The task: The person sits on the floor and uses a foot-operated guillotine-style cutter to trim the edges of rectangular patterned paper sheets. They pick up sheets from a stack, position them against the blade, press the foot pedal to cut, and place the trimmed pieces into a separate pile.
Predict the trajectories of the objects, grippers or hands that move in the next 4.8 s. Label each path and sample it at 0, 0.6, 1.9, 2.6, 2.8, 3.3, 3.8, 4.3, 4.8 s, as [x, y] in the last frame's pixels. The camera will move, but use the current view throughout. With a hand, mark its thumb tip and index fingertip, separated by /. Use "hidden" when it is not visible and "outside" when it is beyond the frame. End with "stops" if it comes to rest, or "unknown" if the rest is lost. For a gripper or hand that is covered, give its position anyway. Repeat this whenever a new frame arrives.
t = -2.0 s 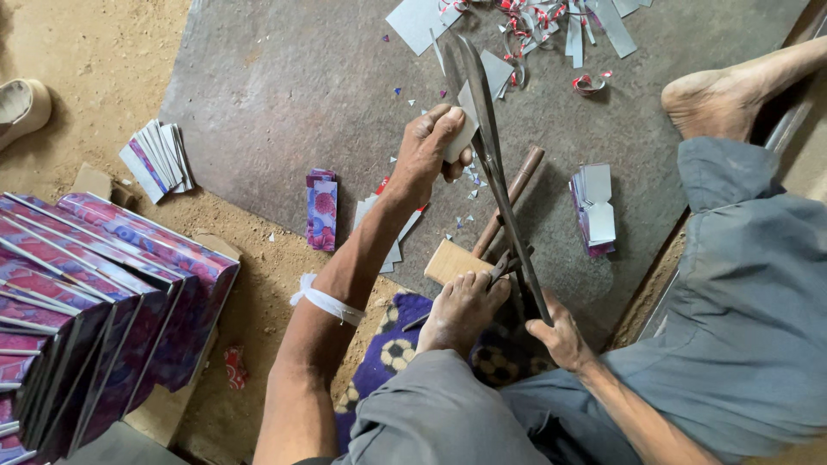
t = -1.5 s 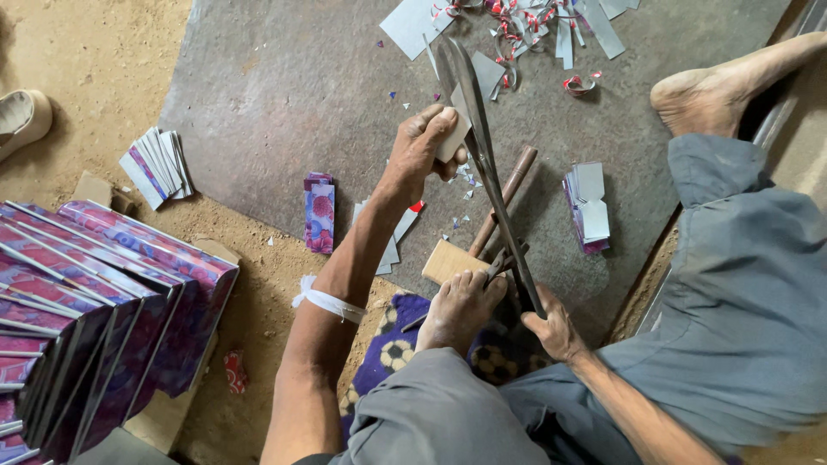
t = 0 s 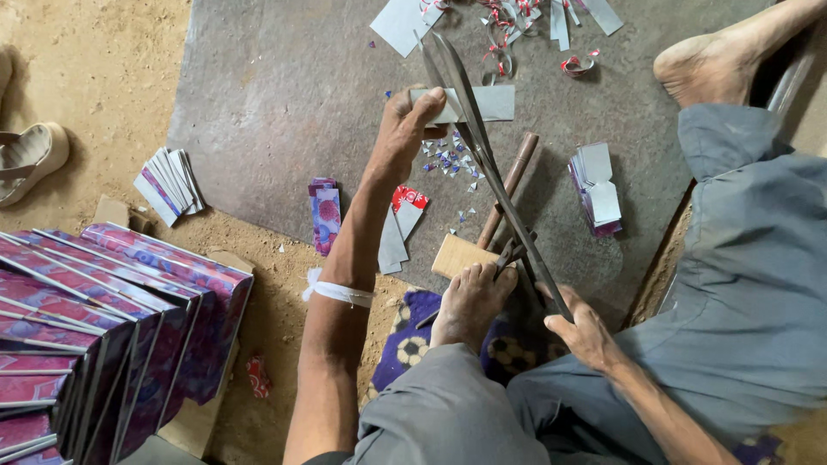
large metal shears: [491, 168] [477, 167] [470, 168] [481, 166] [480, 164] [488, 173] stops
grey-backed sheet strips: [463, 105] [453, 108] [447, 107] [453, 96] [364, 16] [531, 262] [596, 195] [592, 177] [592, 177]
grey rectangular sheet strip: hidden hidden hidden hidden hidden [382, 222] [382, 222] [367, 213] [366, 220]
left hand: [435, 88]/[446, 100] [424, 93]/[437, 97] [418, 88]/[427, 96] [411, 97]/[425, 96] [326, 41]/[343, 39] [517, 247]/[511, 266] [396, 236]/[370, 221] [376, 233]/[350, 216] [374, 229]/[354, 229]
right hand: [553, 320]/[546, 286] [539, 323]/[533, 280] [519, 309]/[511, 269] [531, 309]/[526, 265] [529, 306]/[531, 265] [544, 297]/[547, 265] [578, 218]/[595, 192] [591, 218]/[620, 200] [572, 222]/[594, 207]

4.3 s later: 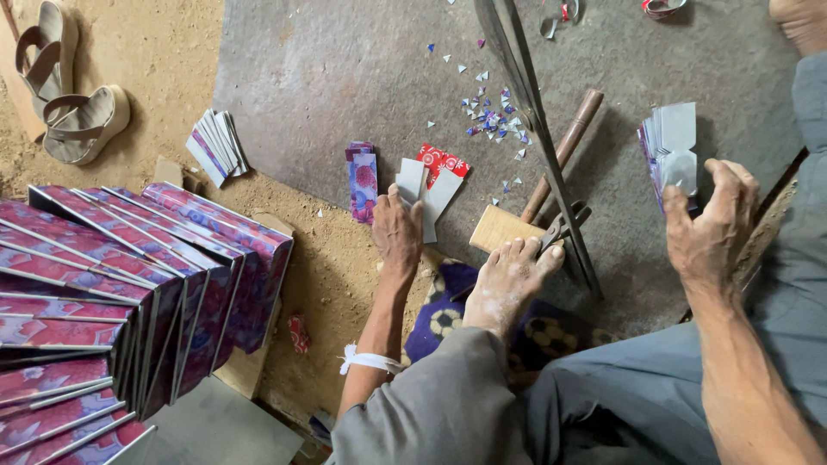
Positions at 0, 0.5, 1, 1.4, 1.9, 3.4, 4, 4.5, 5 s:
grey rectangular sheet strip: [410, 185] [408, 192] [415, 203] [443, 204] [535, 234] [531, 224] [526, 232] [554, 227] [533, 232]
purple floral strip: hidden hidden [363, 186] [363, 186] [361, 177] [509, 229] [502, 238] [529, 230] [507, 235]
purple floral strip: hidden hidden hidden hidden hidden [358, 167] [381, 187] [367, 178] [344, 179]
left hand: [420, 205]/[393, 187] [418, 202]/[397, 201] [407, 192]/[405, 199] [433, 204]/[438, 209] [375, 185]/[342, 170] [376, 180]/[344, 170] [381, 186]/[390, 194] [360, 179]/[366, 170] [343, 177]/[350, 177]
right hand: [669, 197]/[709, 176] [644, 200]/[674, 183] [635, 207]/[660, 184] [570, 246]/[584, 209] [534, 242]/[535, 235] [534, 235]/[536, 228] [530, 243]/[529, 233] [552, 237]/[552, 225] [537, 243]/[536, 229]

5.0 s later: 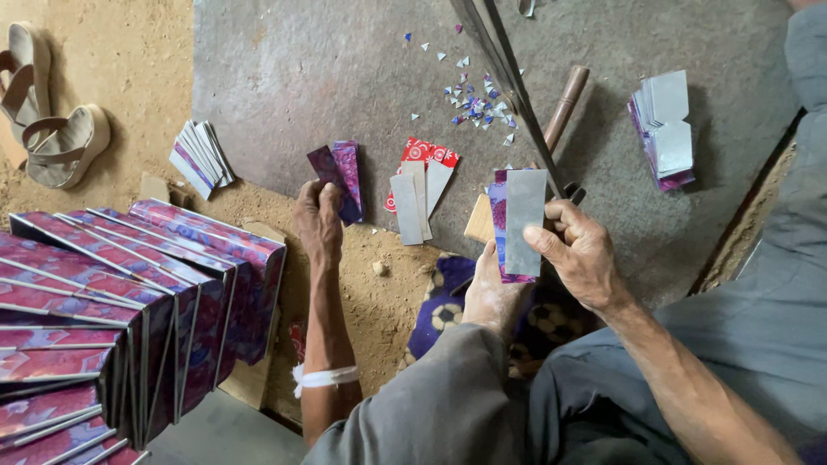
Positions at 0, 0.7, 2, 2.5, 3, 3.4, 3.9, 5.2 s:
large metal shears: [530, 123] [530, 123] [530, 123] [530, 123] [538, 132] [541, 136] [540, 136] [537, 118]
grey rectangular sheet strip: [525, 222] [501, 212] [540, 204] [575, 242] outside [495, 30] stops
purple floral strip: [332, 182] [493, 202] hidden hidden hidden hidden hidden hidden
left hand: [330, 180]/[337, 179] [481, 199]/[488, 192] [490, 199]/[491, 167] [562, 241]/[554, 248] outside [472, 45]/[489, 60] [477, 47]/[495, 59] [474, 39]/[491, 54]
right hand: [532, 232]/[530, 218] [508, 266]/[513, 203] [568, 241]/[567, 205] [611, 265]/[588, 229] [578, 241]/[576, 229] [601, 278]/[590, 255] [601, 283]/[596, 237] [597, 268]/[583, 235]

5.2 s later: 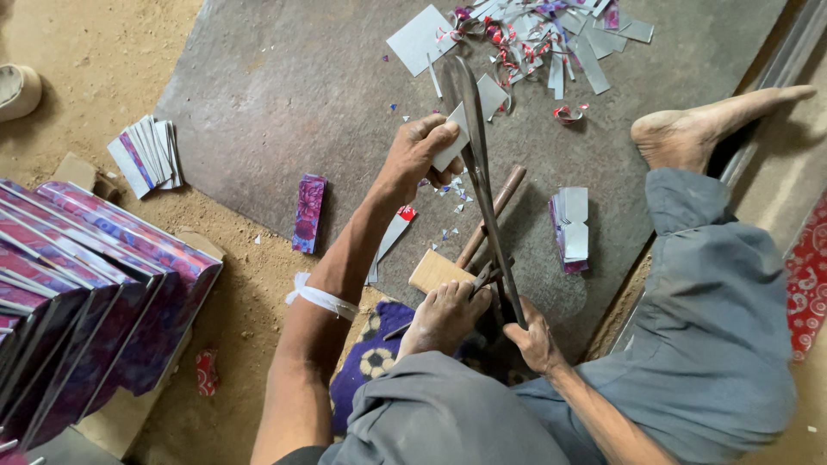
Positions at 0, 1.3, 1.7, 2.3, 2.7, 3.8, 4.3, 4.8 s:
grey rectangular sheet strip: [468, 121] [469, 127] [473, 124] [465, 117] [413, 124] [407, 218] [477, 248] [500, 302]
left hand: [449, 124]/[457, 138] [444, 113]/[453, 121] [450, 109]/[457, 114] [441, 131]/[453, 129] [382, 139]/[401, 145] [407, 239]/[398, 236] [464, 306]/[459, 263] [500, 307]/[491, 300]
right hand: [509, 327]/[501, 297] [512, 339]/[511, 294] [508, 332]/[498, 296] [508, 328]/[503, 299] [482, 263]/[491, 244] [440, 206]/[436, 213] [482, 263]/[482, 243] [527, 331]/[520, 313]

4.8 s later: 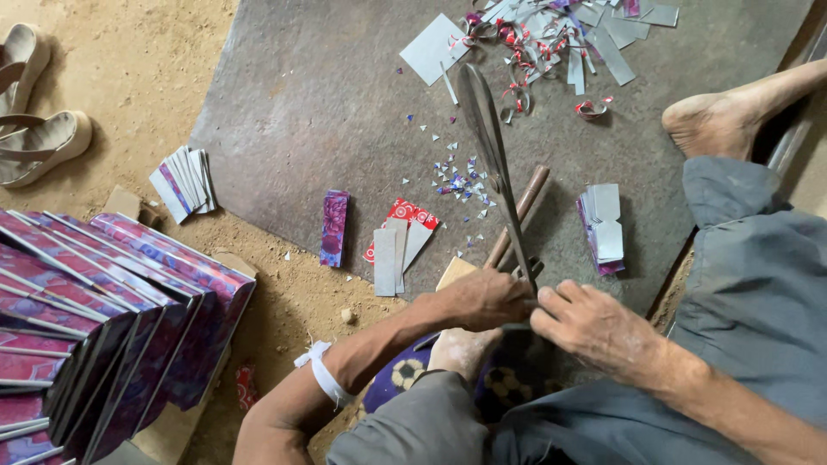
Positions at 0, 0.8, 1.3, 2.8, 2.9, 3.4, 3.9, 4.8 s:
grey rectangular sheet strip: [530, 307] [450, 70] [481, 132] [482, 130] [482, 130] [484, 124] [486, 135] [487, 135]
left hand: [530, 313]/[520, 306] [429, 85]/[445, 98] [465, 138]/[473, 157] [466, 135]/[475, 153] [466, 133]/[474, 153] [443, 133]/[462, 137] [460, 116]/[470, 138] [456, 111]/[465, 120]
right hand: [560, 337]/[551, 319] [525, 316]/[527, 307] [550, 356]/[539, 332] [543, 339]/[529, 300] [542, 338]/[529, 301] [554, 348]/[549, 316] [553, 352]/[546, 323] [539, 343]/[531, 325]

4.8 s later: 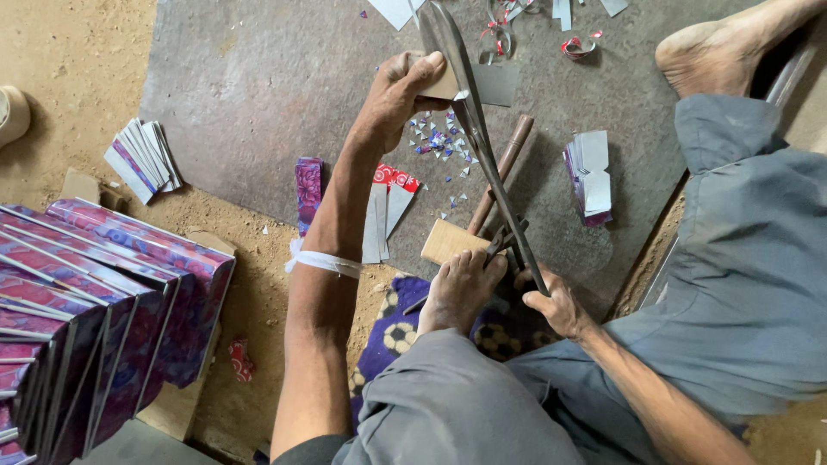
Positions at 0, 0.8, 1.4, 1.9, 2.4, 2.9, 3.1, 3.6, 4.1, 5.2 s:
grey rectangular sheet strip: [465, 83] [398, 102] [430, 214] [434, 206] [393, 203] [516, 219] [604, 193] [588, 188] [585, 167] [585, 167]
grey rectangular sheet strip: [366, 217] [366, 217] [366, 217] [366, 217] [366, 217] [366, 217] [366, 217] [366, 217] [354, 219] [475, 247]
left hand: [429, 56]/[441, 66] [370, 125]/[391, 147] [426, 219]/[414, 231] [430, 232]/[417, 239] [359, 206]/[383, 213] [385, 214]/[418, 225] [393, 215]/[395, 224] [369, 227]/[352, 204] [364, 224]/[344, 218] [326, 184]/[295, 166]
right hand: [529, 298]/[520, 280] [504, 260]/[514, 233] [433, 225]/[444, 229] [434, 221]/[433, 229] [424, 207]/[441, 186] [519, 252]/[535, 228] [584, 198]/[611, 180] [564, 207]/[590, 189] unknown

